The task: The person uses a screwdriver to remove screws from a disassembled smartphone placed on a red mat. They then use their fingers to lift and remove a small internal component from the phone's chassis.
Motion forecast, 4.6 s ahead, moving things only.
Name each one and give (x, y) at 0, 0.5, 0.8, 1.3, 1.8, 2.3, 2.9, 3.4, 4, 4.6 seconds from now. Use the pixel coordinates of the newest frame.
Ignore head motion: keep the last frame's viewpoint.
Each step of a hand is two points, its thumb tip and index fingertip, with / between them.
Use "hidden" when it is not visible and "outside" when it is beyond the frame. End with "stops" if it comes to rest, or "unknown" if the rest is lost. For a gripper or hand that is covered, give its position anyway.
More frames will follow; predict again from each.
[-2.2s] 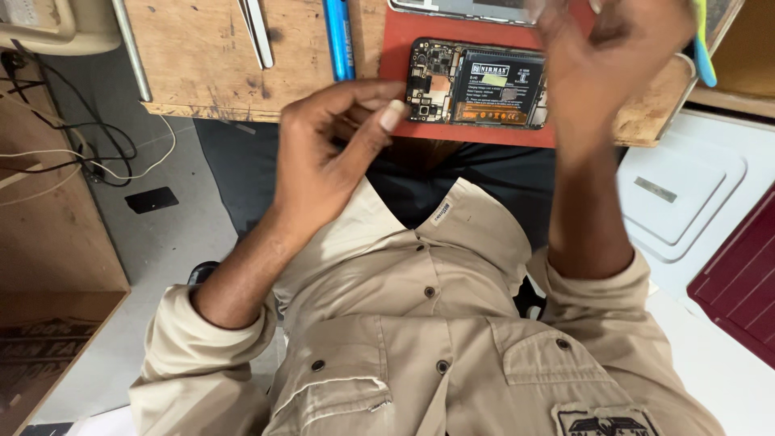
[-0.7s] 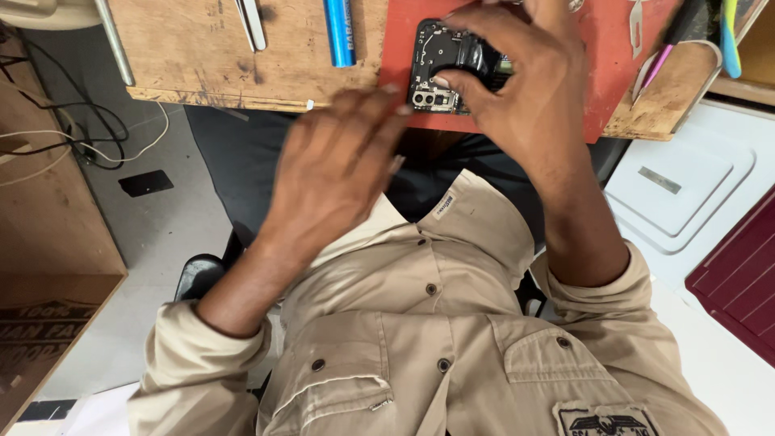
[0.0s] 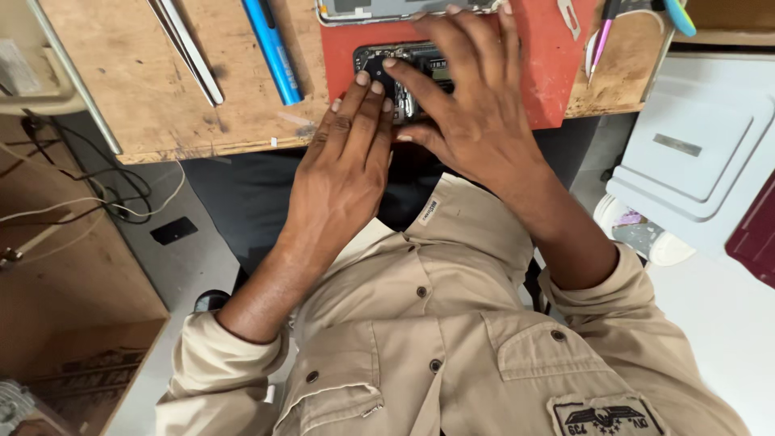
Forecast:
black and purple screwdriver: (607, 18) (582, 31) outside outside outside (471, 35) (454, 23) (370, 48) (343, 52) (315, 67)
left hand: (383, 145)/(383, 104) (373, 148)/(383, 96) (373, 148)/(379, 95) (351, 97)/(346, 64) (350, 36)/(345, 39) (355, 97)/(335, 92) (353, 84)/(332, 73) (325, 85)/(337, 59) (323, 85)/(334, 50) (368, 152)/(373, 104)
right hand: (392, 141)/(397, 67) (591, 7)/(612, 15) outside outside outside (443, 62)/outside (448, 60)/outside (386, 45)/outside (370, 44)/(368, 14) (347, 55)/(342, 35)

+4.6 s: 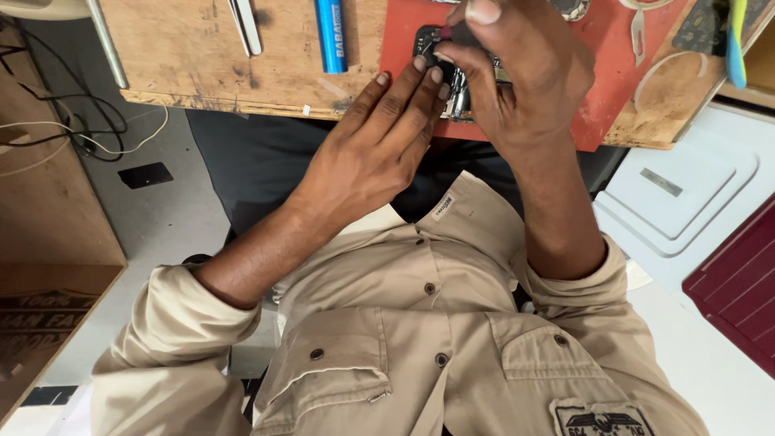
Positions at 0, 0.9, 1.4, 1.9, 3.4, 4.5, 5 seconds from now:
black and purple screwdriver: (464, 29) (461, 13) (468, 16) hidden hidden (581, 10) (616, 8)
left hand: (421, 136)/(441, 87) (428, 137)/(432, 84) (425, 131)/(427, 82) (425, 133)/(427, 87) (427, 134)/(427, 94) (427, 132)/(437, 91) outside
right hand: (448, 28)/(484, 3) (446, 25)/outside (443, 31)/outside (435, 40)/(454, 13) (443, 32)/(477, 6) outside (604, 19)/outside

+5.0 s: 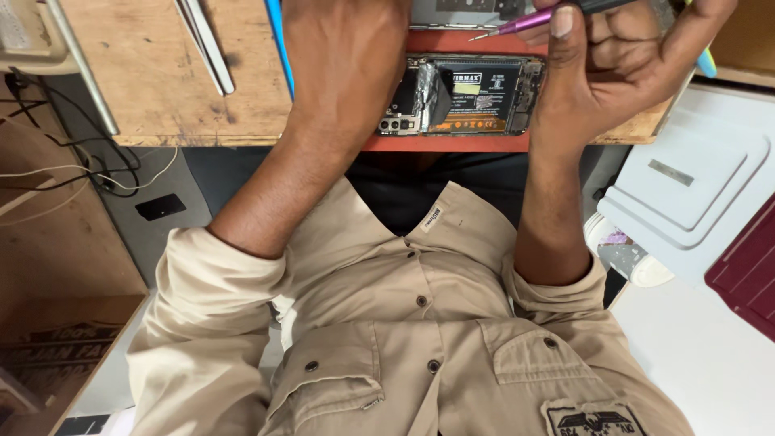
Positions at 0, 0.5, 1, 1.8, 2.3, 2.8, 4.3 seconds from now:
black and purple screwdriver: (579, 7) (573, 11) (516, 122) (496, 179) (492, 174) (484, 163) hidden
right hand: (570, 19)/outside (563, 30)/outside (488, 131)/(600, 70) (479, 188)/(570, 152) (475, 181)/(558, 144) (480, 160)/(539, 133) (397, 83)/(408, 57)

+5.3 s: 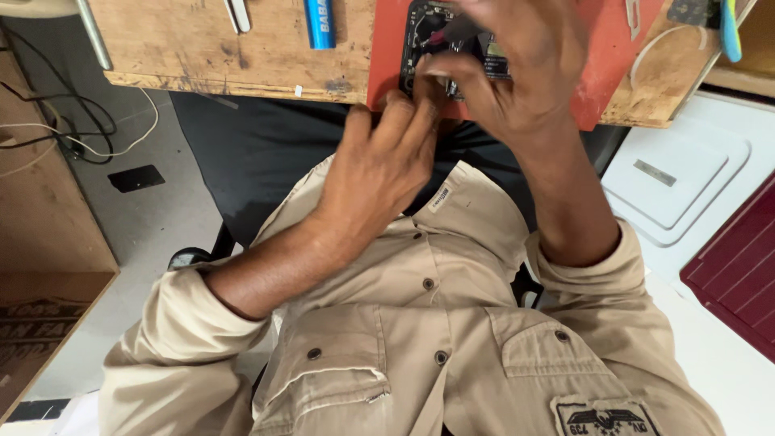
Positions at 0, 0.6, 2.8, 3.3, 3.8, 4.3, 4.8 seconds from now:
black and purple screwdriver: (458, 30) hidden hidden (573, 44) (618, 62) (575, 68) (550, 70)
left hand: (416, 129)/(422, 77) (421, 138)/(418, 105) unknown
right hand: (448, 46)/(480, 4) (425, 56)/(472, 13) (456, 50)/(464, 26) (534, 49)/(646, 7) (561, 75)/(740, 28) (524, 83)/(692, 29) (515, 83)/(621, 26)

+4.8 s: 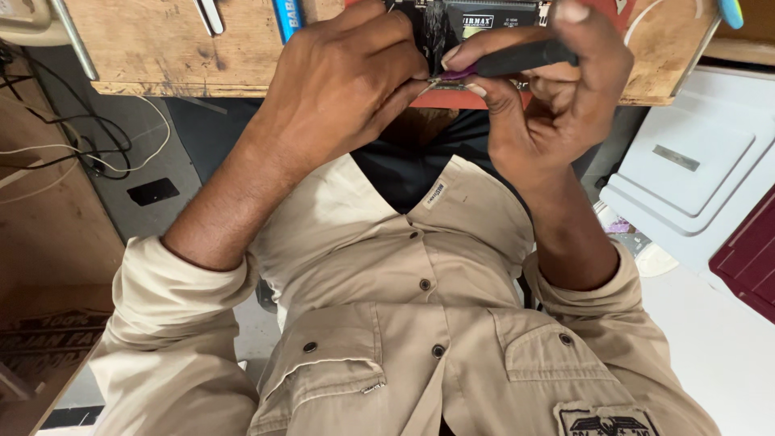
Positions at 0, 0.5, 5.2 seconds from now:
black and purple screwdriver: (509, 61) (472, 83) hidden
left hand: (415, 91)/(408, 77) (383, 92)/(412, 76) outside
right hand: (480, 75)/(569, 10) (466, 77)/(494, 55) (434, 103)/(446, 75)

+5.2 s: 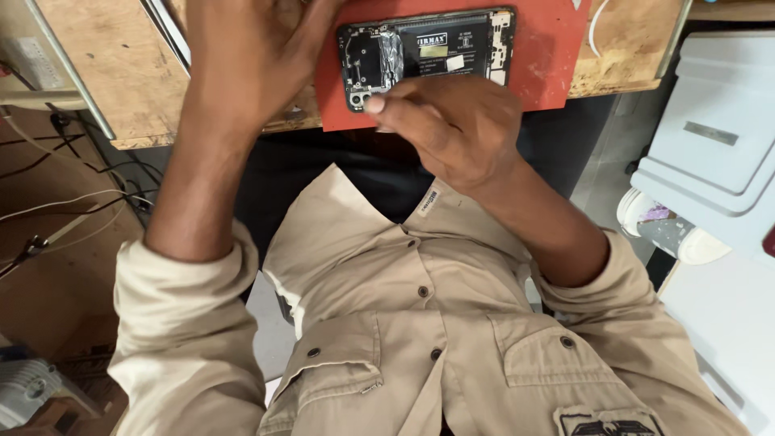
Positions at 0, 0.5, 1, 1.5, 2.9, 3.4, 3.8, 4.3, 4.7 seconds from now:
black and purple screwdriver: hidden hidden hidden (413, 90) (384, 120) (364, 100) (358, 106) (372, 100) (425, 46)
left hand: (315, 10)/(301, 13) (340, 144)/(317, 147) (349, 149)/(327, 151) (351, 137)/(331, 125) (356, 135)/(337, 125) (349, 121)/(335, 97) (347, 124)/(335, 100) (340, 122)/(329, 98) (349, 121)/(335, 95)
right hand: (380, 122)/(375, 98) (379, 122)/(358, 106) (382, 108)/(377, 81) (401, 106)/(461, 20) (389, 128)/(407, 87) (375, 93)/(369, 71) (365, 101)/(353, 86) (379, 95)/(378, 56) (411, 63)/outside

